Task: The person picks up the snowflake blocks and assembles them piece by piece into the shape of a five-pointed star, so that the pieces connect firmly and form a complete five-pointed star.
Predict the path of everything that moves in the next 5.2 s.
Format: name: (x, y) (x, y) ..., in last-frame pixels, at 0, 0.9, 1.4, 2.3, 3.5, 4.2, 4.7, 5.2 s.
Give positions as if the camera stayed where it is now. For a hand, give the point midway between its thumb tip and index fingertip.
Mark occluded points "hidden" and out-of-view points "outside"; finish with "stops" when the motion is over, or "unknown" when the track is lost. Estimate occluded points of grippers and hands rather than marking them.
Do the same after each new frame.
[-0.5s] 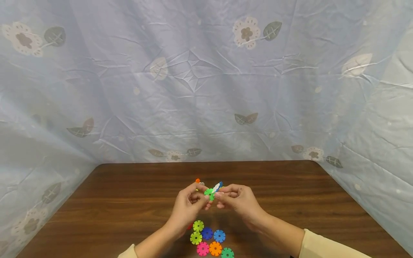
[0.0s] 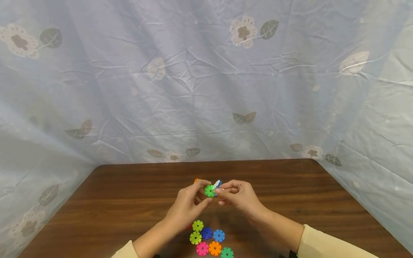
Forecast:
green and white snowflake block cluster: (212, 190) (205, 193) stops
red snowflake block: (189, 226) (189, 226) (188, 222) (205, 206) (210, 203) (202, 197) (203, 197) (206, 199)
teal green snowflake block: (226, 253) (226, 253) (227, 253) (226, 208) (221, 201) (209, 193) (209, 193) (213, 194)
light blue snowflake block: (219, 235) (219, 235) (219, 235) (219, 235) (219, 235) (219, 235) (220, 234) (222, 199)
left hand: (211, 191) (202, 198) (194, 209) (204, 205) (212, 202) (202, 195) (203, 195) (205, 197)
right hand: (216, 189) (226, 238) (223, 254) (223, 209) (216, 204) (218, 228) (216, 234) (217, 201)

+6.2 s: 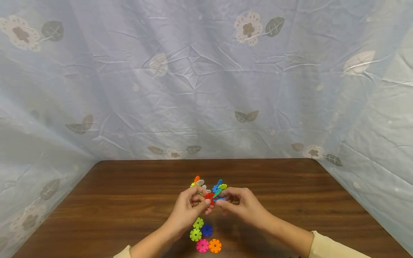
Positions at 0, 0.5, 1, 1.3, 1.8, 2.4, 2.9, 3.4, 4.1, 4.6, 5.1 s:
red snowflake block: (210, 199) (198, 187) (202, 191) (202, 191) (204, 195) (205, 194) (205, 195) (207, 197) (204, 195) stops
teal green snowflake block: (217, 193) (202, 178) (208, 181) (209, 183) (212, 188) stops
light blue snowflake block: (220, 199) (207, 185) (211, 188) (211, 191) (213, 194) stops
orange snowflake block: (215, 246) (215, 246) (217, 249) (221, 236) (227, 197) (225, 196) stops
left hand: (210, 199) (199, 189) (203, 191) (203, 191) (207, 194) stops
right hand: (216, 202) (215, 240) (216, 248) (221, 235) (227, 199) (225, 197) (224, 197) (225, 198) (222, 196) stops

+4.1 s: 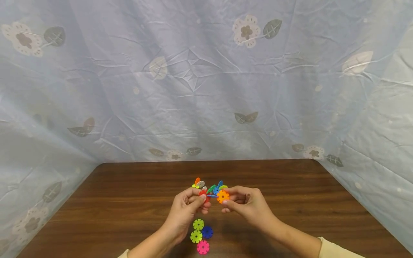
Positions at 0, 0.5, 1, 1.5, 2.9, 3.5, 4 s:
red snowflake block: (203, 196) (203, 195) (203, 196) (203, 196) (195, 183) stops
teal green snowflake block: (212, 189) (211, 190) (211, 189) (211, 190) (203, 179) stops
light blue snowflake block: (212, 196) (212, 197) (212, 197) (212, 198) (202, 187) stops
orange snowflake block: (223, 196) (222, 198) (222, 197) (222, 199) (210, 189) (208, 190) (207, 191)
cluster of two lime blocks and one blue: (240, 197) (240, 197) (240, 197) (240, 197) (240, 197) (236, 190) (238, 195)
right hand: (222, 197) (220, 198) (221, 196) (221, 197) (249, 194) (239, 194) (240, 189)

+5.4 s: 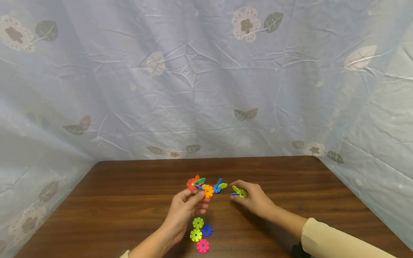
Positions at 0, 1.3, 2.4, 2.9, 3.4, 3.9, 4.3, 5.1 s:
red snowflake block: (192, 184) (196, 185) (190, 184) (188, 182) (183, 174) (185, 166) (183, 162) (176, 160)
teal green snowflake block: (201, 181) (203, 178) (197, 177) (195, 175) (192, 169) (193, 162) (192, 161) (185, 159)
light blue snowflake block: (200, 188) (204, 186) (198, 184) (196, 182) (191, 176) (191, 169) (189, 167) (181, 165)
orange snowflake block: (208, 191) (214, 185) (208, 182) (206, 181) (199, 178) (199, 173) (195, 172) (188, 170)
cluster of two lime blocks and one blue: (239, 192) (227, 190) (221, 187) (220, 186) (205, 192) (204, 186) (199, 187) (191, 185)
left hand: (205, 192) (212, 187) (208, 185) (206, 184) (196, 182) (201, 182) (197, 181) (189, 180)
right hand: (229, 191) (218, 187) (215, 183) (212, 182) (207, 189) (205, 185) (202, 185) (200, 230)

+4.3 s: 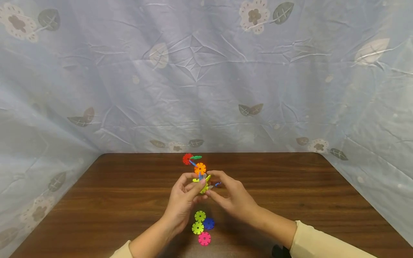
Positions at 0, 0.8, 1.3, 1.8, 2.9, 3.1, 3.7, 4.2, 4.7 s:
red snowflake block: (188, 159) (180, 157) (185, 157) (197, 159) (206, 163) (204, 162) (209, 157) (211, 154) (194, 152)
teal green snowflake block: (196, 158) (189, 155) (194, 157) (206, 162) (214, 166) (212, 165) (216, 161) (218, 162) (201, 158)
light blue snowflake block: (194, 163) (186, 161) (190, 163) (200, 167) (208, 169) (206, 168) (210, 164) (210, 162) (194, 160)
orange snowflake block: (200, 169) (193, 167) (196, 170) (206, 174) (211, 178) (210, 177) (211, 173) (210, 172) (194, 168)
cluster of two lime blocks and one blue: (204, 184) (196, 182) (199, 185) (206, 189) (207, 192) (206, 191) (203, 184) (199, 182) (185, 181)
dark blue snowflake block: (208, 224) (208, 226) (219, 208) (230, 186) (221, 188) (220, 188) (218, 185) (214, 185) (200, 181)
left hand: (201, 178) (194, 177) (199, 180) (206, 185) (210, 187) (210, 187) (209, 180) (208, 177) (193, 173)
right hand: (207, 182) (205, 226) (215, 208) (228, 185) (219, 187) (217, 187) (219, 184) (218, 183) (229, 187)

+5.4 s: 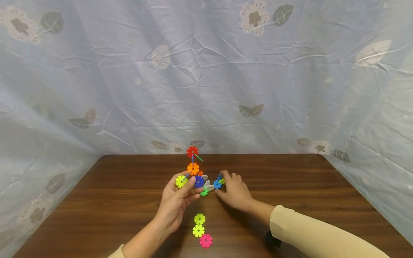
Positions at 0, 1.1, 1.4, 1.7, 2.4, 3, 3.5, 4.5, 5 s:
red snowflake block: (192, 152) (193, 153) (194, 153) (195, 153) (197, 154) (196, 158) (198, 158) (191, 157) (190, 155)
teal green snowflake block: (199, 158) (200, 159) (201, 159) (202, 160) (204, 160) (204, 163) (207, 163) (200, 160) (198, 158)
light blue snowflake block: (193, 160) (194, 161) (195, 161) (196, 161) (197, 162) (198, 166) (201, 166) (195, 164) (193, 162)
orange snowflake block: (193, 168) (194, 169) (195, 170) (196, 170) (198, 171) (200, 174) (202, 175) (197, 172) (196, 171)
cluster of two lime blocks and one blue: (183, 181) (184, 181) (185, 182) (185, 182) (188, 183) (192, 187) (194, 188) (190, 185) (189, 184)
dark blue snowflake block: (199, 181) (200, 182) (200, 183) (201, 183) (204, 183) (208, 185) (211, 185) (207, 182) (207, 181)
cluster of two blue blocks and one lime: (219, 183) (220, 187) (223, 188) (223, 187) (227, 187) (224, 192) (224, 192) (221, 185) (221, 185)
left hand: (192, 174) (193, 174) (193, 174) (194, 174) (197, 176) (205, 180) (208, 181) (203, 179) (203, 175)
right hand: (217, 181) (215, 184) (223, 183) (220, 185) (225, 185) (220, 190) (219, 190) (214, 181) (216, 179)

